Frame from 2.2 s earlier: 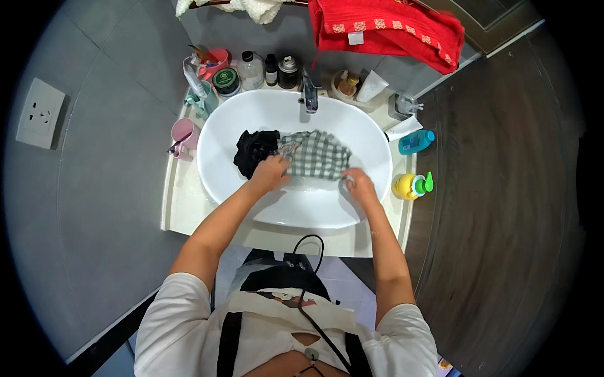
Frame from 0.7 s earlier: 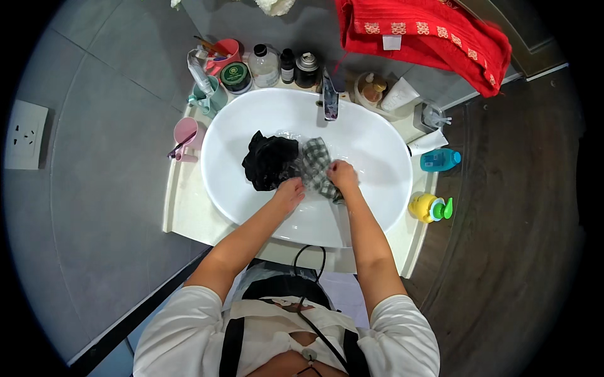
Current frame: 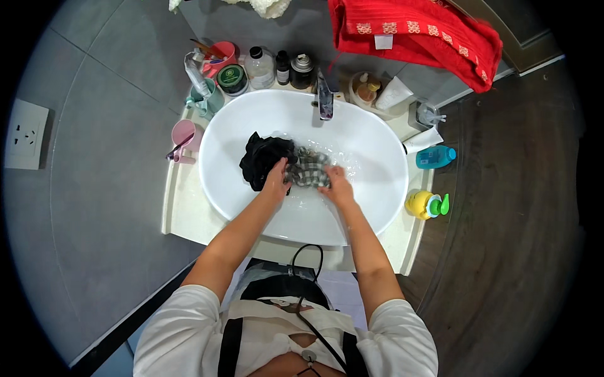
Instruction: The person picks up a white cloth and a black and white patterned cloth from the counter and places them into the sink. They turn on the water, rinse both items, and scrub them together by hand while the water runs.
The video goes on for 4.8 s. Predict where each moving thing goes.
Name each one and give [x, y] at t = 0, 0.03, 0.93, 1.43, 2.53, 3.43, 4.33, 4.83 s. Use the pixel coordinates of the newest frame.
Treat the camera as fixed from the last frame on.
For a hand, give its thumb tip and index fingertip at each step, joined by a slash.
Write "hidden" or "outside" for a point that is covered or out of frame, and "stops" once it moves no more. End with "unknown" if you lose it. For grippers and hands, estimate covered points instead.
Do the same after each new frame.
gray and white checkered cloth: [309, 171] [304, 171] [325, 159] [317, 161] [318, 168] [308, 177] [298, 169] [334, 168]
left hand: [284, 158]/[286, 157] [283, 159]/[286, 158] [305, 141]/[315, 140] [304, 132]/[314, 143] [265, 160]/[277, 165] [281, 170]/[288, 174] [299, 146]/[308, 157] [308, 167]/[307, 162]
right hand: [322, 188]/[327, 169] [320, 191]/[323, 173] [327, 172]/[341, 146] [318, 149]/[326, 152] [357, 173]/[353, 174] [314, 180]/[320, 170] [299, 167]/[306, 169] [361, 159]/[356, 161]

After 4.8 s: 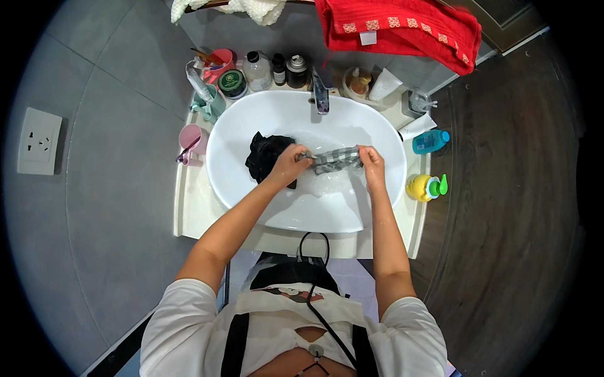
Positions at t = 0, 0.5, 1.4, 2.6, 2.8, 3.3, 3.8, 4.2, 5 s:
gray and white checkered cloth: [336, 159] [316, 170] [313, 163] [303, 176] [313, 182] [319, 160] [312, 171] [303, 169] [317, 186]
left hand: [311, 160]/[310, 155] [298, 177]/[296, 174] [287, 169]/[291, 168] [303, 152]/[310, 158] [308, 160]/[317, 168] [279, 163]/[287, 163] [280, 164]/[288, 165] [292, 155]/[303, 160] [312, 158]/[321, 166]
right hand: [360, 149]/[356, 151] [338, 179]/[339, 181] [320, 179]/[325, 165] [298, 169]/[304, 167] [319, 159]/[323, 158] [334, 171]/[334, 160] [326, 172]/[326, 163] [303, 172]/[307, 164] [322, 157]/[325, 165]

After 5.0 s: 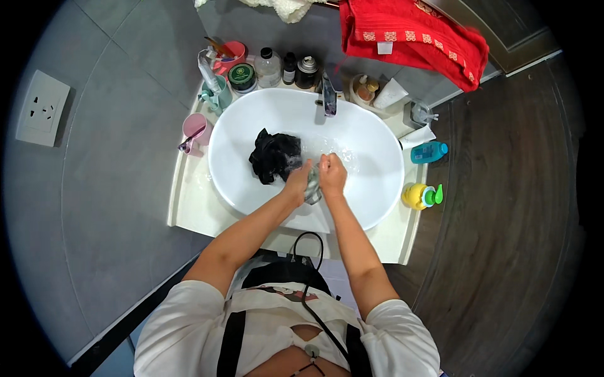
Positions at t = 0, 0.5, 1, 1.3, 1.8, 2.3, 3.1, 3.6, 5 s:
gray and white checkered cloth: [313, 186] [328, 165] [314, 166] [326, 167] [331, 166] [319, 160] [310, 171] [303, 176] [308, 165]
left hand: [310, 158]/[318, 167] [288, 168]/[288, 167] [289, 166]/[291, 166] [312, 168]/[315, 148] [308, 161]/[312, 155] [299, 181]/[306, 173] [290, 173]/[292, 168] [292, 161]/[295, 163] [285, 165]/[290, 167]
right hand: [320, 158]/[323, 165] [345, 163]/[356, 156] [333, 172]/[336, 164] [339, 172]/[332, 163] [362, 164]/[358, 155] [339, 180]/[340, 174] [314, 195]/[313, 177] [308, 185]/[308, 168] [326, 167]/[327, 163]

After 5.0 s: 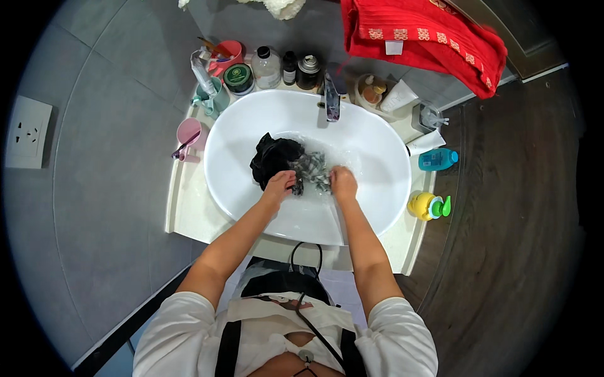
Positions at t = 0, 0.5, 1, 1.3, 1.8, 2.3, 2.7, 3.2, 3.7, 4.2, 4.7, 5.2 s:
gray and white checkered cloth: [313, 171] [329, 170] [329, 182] [331, 173] [331, 170] [323, 183] [322, 159] [319, 164] [321, 162] [329, 167] [313, 172] [302, 183]
left hand: [289, 171]/[294, 172] [323, 169]/[326, 150] [315, 167]/[316, 164] [305, 153]/[306, 150] [303, 188]/[307, 185] [312, 175]/[314, 170] [321, 186]/[323, 180] [298, 184]/[302, 182] [302, 188]/[306, 187] [299, 187]/[303, 186] [296, 181]/[299, 179] [299, 161]/[309, 166]
right hand: [332, 172]/[334, 168] [341, 161]/[343, 158] [345, 197]/[345, 190] [366, 173]/[367, 171] [348, 195]/[343, 192] [343, 190]/[337, 185] [346, 175]/[347, 168] [329, 187]/[333, 175] [328, 181]/[336, 169] [344, 180]/[352, 168] [315, 196]/[321, 182] [291, 203]/[295, 193]

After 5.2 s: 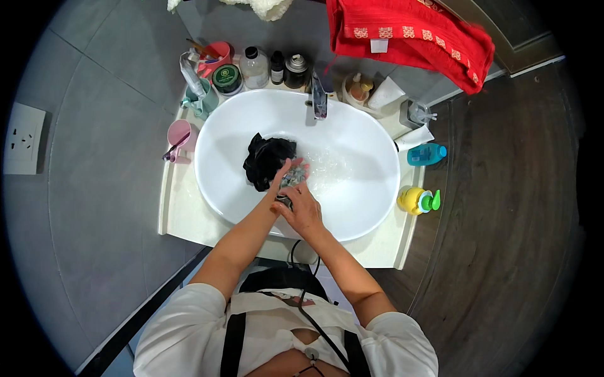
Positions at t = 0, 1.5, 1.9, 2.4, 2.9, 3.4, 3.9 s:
gray and white checkered cloth: [292, 181] [301, 161] [305, 166] [301, 166] [284, 176] [293, 184] [310, 164]
black cloth: [267, 160] [251, 152] [260, 156] stops
left hand: [288, 159]/[299, 164] [256, 148]/[257, 140] [279, 167]/[281, 163] [276, 164]/[281, 162] [278, 157]/[285, 161] [289, 168]/[296, 173] [271, 154]/[281, 158]
right hand: [282, 201]/[285, 190] [308, 175]/[311, 168] [311, 183]/[312, 168] [306, 189]/[307, 172] [274, 186]/[280, 182] [303, 164]/[302, 166] [333, 166]/[340, 162]

